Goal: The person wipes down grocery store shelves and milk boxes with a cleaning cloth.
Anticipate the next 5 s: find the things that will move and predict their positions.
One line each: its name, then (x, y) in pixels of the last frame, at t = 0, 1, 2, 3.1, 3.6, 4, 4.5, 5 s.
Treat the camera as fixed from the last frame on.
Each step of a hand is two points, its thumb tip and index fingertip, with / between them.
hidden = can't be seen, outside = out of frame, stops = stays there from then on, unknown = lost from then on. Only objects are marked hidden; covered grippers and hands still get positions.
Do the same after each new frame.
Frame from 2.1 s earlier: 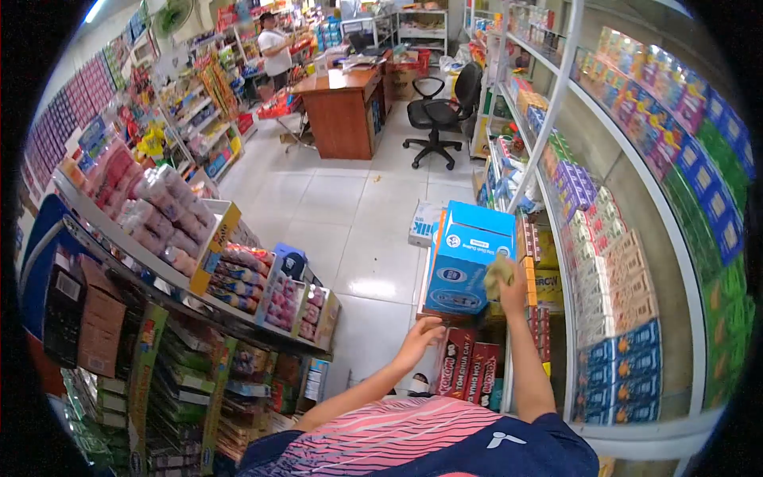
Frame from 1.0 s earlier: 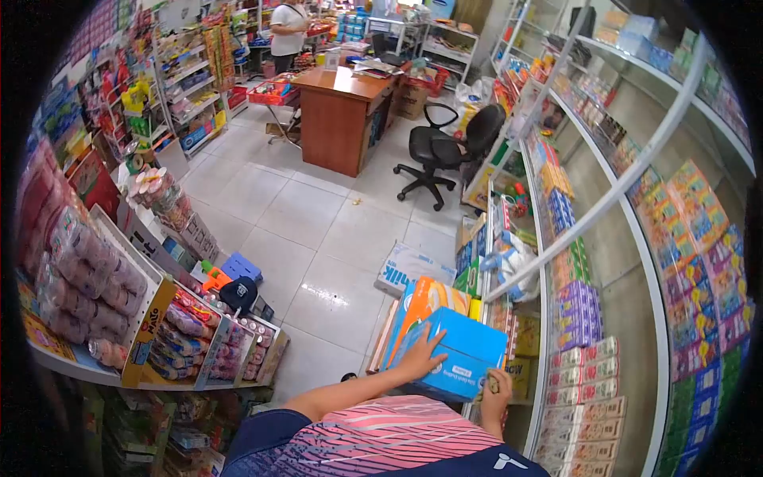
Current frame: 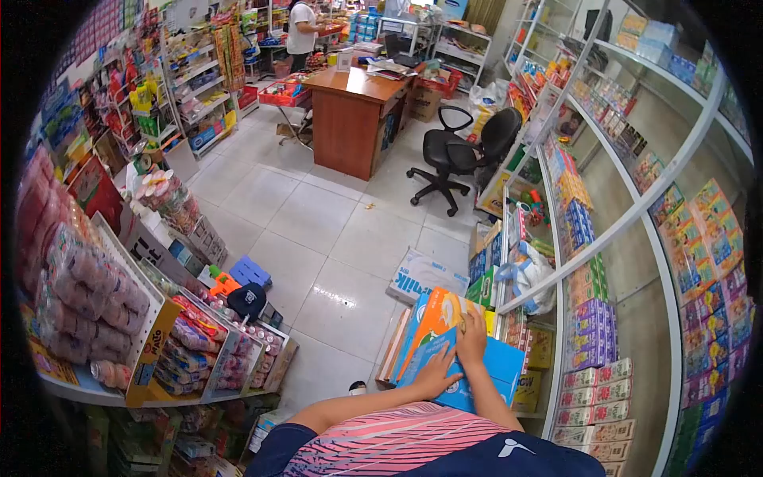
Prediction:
yellow-green cleaning cloth: (463, 324) hidden hidden (455, 345) (468, 346) (495, 344) (501, 364) hidden
left hand: (461, 376)/(456, 345) (459, 377)/(455, 346) (458, 377)/(452, 346) (457, 375)/(442, 357) (460, 374)/(443, 361) (456, 369)/(440, 358) (450, 364)/(436, 359) (448, 364)/(435, 360)
right hand: (467, 327)/(471, 316) (470, 342)/(472, 333) (501, 348)/(507, 340) (457, 342)/(461, 329) (480, 346)/(481, 338) (496, 345)/(498, 339) (505, 355)/(510, 343) (470, 383)/(485, 370)

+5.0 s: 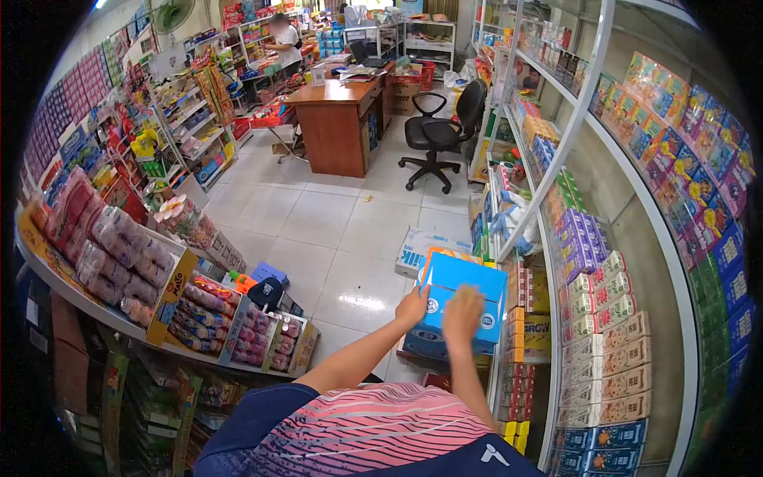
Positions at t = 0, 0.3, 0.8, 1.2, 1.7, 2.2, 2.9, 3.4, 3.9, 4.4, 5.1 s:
yellow-green cleaning cloth: hidden hidden hidden (425, 314) (423, 307) (416, 305) (425, 320) (417, 319) (427, 278) (413, 330) (423, 281)
left hand: (427, 287)/(420, 291) (428, 287)/(420, 289) (428, 288)/(420, 292) (417, 288)/(416, 287) (436, 324)/(431, 304) (421, 299)/(421, 289) (426, 307)/(424, 305) (421, 309)/(419, 304) (426, 278)/(425, 269) (415, 316)/(414, 315) (425, 279)/(426, 274)
right hand: (451, 302)/(463, 287) (475, 312)/(485, 297) (450, 319)/(452, 301) (425, 314)/(429, 298) (439, 291)/(437, 288) (432, 289)/(439, 272) unknown

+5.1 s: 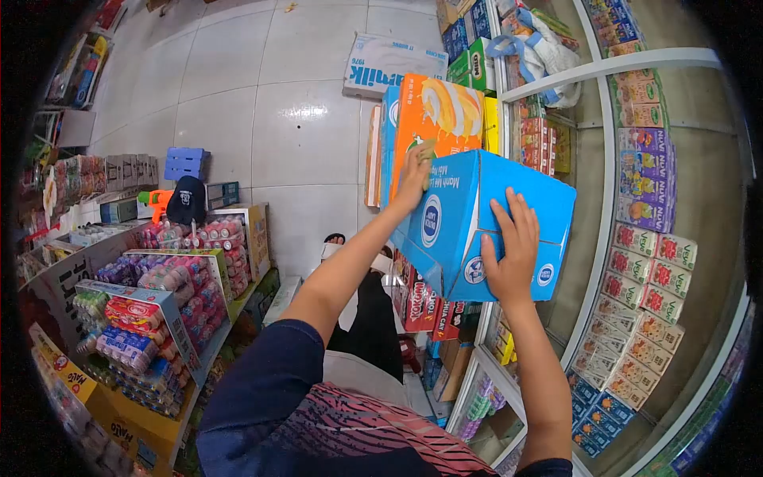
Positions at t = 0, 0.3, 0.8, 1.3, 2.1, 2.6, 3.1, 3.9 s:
yellow-green cleaning cloth: (423, 165) (399, 204) (451, 234) (419, 247) (386, 244) (427, 282) (426, 336) (480, 297)
left hand: (428, 163)/(426, 147) (401, 187)/(398, 179) (456, 243)/(457, 215) (423, 262)/(425, 242) (391, 234)/(391, 231) (422, 255)/(439, 249) (431, 314)/(447, 302) (544, 223)/(556, 186)

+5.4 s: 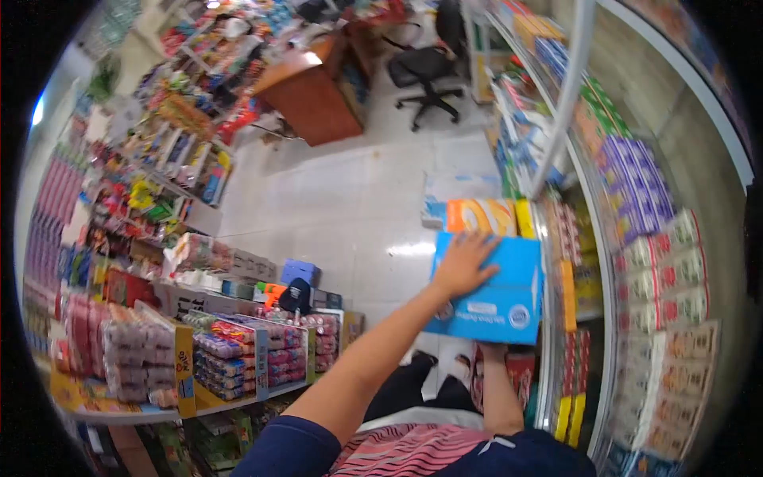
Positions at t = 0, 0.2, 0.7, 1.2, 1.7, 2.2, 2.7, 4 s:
yellow-green cleaning cloth: hidden (507, 346) (540, 313) hidden hidden hidden (522, 257) (480, 295)
right hand: (501, 320)/(493, 315) (523, 331)/(517, 323) (544, 315)/(547, 300) (524, 311)/(514, 305) (538, 262)/(537, 248) (519, 301)/(513, 292) (523, 264)/(524, 244) (478, 296)/(487, 270)

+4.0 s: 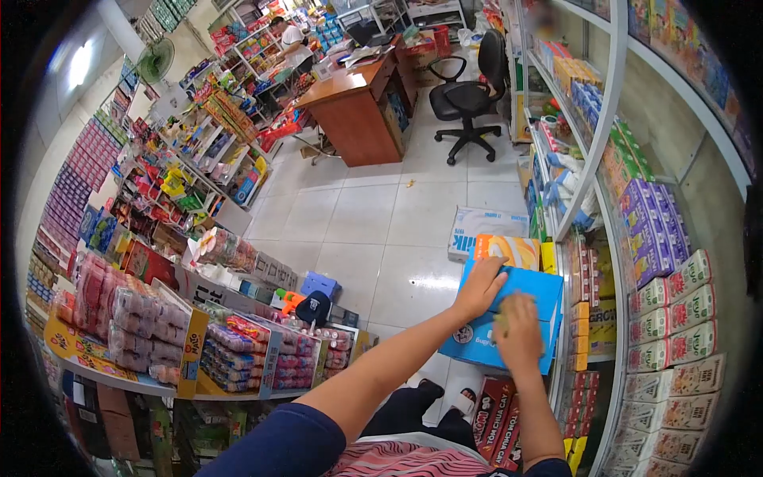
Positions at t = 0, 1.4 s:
yellow-green cleaning cloth: (501, 322) (497, 271)
left hand: (504, 275)/(505, 258) (500, 290)/(509, 279)
right hand: (498, 322)/(510, 298) (526, 283)/(536, 274)

